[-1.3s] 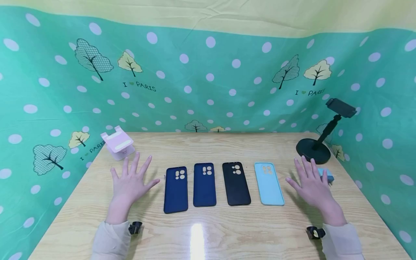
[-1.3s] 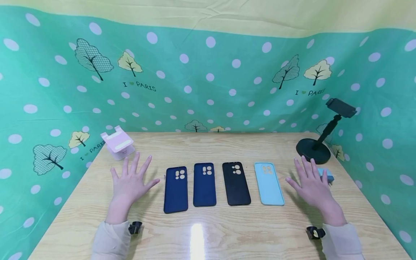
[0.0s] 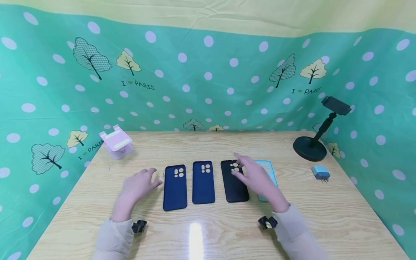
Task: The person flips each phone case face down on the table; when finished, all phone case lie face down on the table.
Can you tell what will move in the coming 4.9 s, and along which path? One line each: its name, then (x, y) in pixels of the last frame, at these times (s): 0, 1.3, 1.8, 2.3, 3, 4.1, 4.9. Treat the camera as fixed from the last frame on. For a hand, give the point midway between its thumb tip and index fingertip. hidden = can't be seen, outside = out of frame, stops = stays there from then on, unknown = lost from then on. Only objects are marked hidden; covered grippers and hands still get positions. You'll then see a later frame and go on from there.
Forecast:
navy blue phone case: (175, 188) (172, 187) (165, 184) (160, 181) (156, 180) (166, 178) (171, 180)
left hand: (155, 177) (158, 188) (152, 181) (148, 177) (147, 172) (159, 176) (162, 182)
right hand: (231, 164) (178, 179) (173, 181) (167, 182) (161, 182) (161, 175) (172, 179)

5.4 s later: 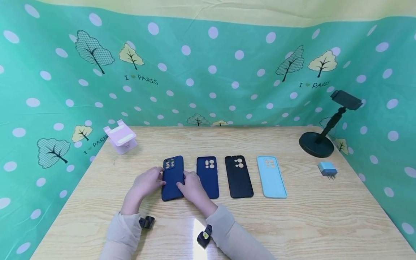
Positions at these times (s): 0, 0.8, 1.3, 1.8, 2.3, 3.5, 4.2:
navy blue phone case: (207, 177) (207, 177) (207, 177) (207, 177) (205, 177) (194, 175) (191, 173)
left hand: (161, 178) (163, 173) (180, 166) (192, 169) (193, 172) (181, 165) (181, 162)
right hand: (178, 178) (185, 172) (209, 161) (213, 166) (212, 169) (199, 170) (194, 172)

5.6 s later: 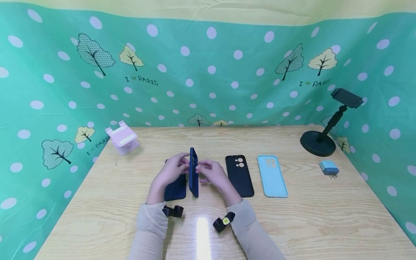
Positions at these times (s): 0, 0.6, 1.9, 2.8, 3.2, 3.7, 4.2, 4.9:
navy blue phone case: (194, 172) (198, 172) (203, 175) stops
black phone case: (240, 176) (240, 176) (240, 176) (240, 176) (240, 176) (235, 175) (235, 174) (232, 172)
left hand: (186, 160) (193, 164) (191, 169) (217, 167) (223, 169) (223, 169) (223, 168) (222, 165)
right hand: (194, 166) (194, 166) (209, 174) (241, 159) (245, 166) (242, 170) (243, 168) (237, 168)

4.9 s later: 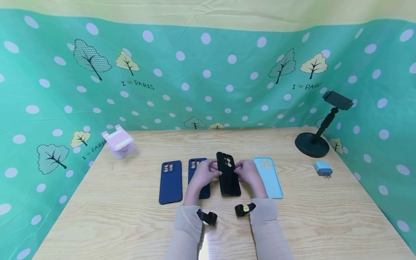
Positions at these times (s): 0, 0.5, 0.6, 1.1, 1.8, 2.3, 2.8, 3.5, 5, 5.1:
black phone case: (228, 174) (222, 173) (222, 173) (219, 172) (221, 172) (225, 171) (230, 172) (229, 174) stops
left hand: (218, 167) (214, 165) (214, 164) (213, 162) (215, 163) (220, 169) (221, 174) (218, 172) (247, 173) (250, 173)
right hand: (233, 170) (225, 171) (224, 171) (221, 170) (224, 162) (223, 165) (233, 167) (236, 174) (272, 164) (274, 166)

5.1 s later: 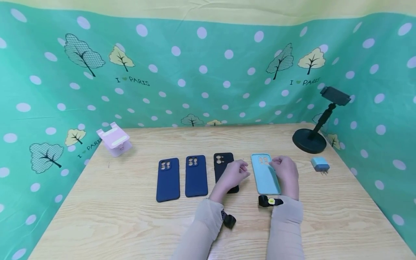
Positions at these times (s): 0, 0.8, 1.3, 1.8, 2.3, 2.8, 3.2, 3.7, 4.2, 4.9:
light blue phone case: (266, 174) (261, 173) (259, 172) (254, 169) (248, 168) (246, 168) (247, 168) (249, 168) (251, 167) (256, 167)
left hand: (247, 170) (249, 172) (248, 170) (244, 164) (242, 161) (242, 160) (243, 159) (244, 159) (247, 163) (248, 170)
right hand: (271, 163) (268, 168) (266, 168) (257, 166) (249, 166) (247, 167) (248, 165) (249, 159) (250, 159) (258, 159)

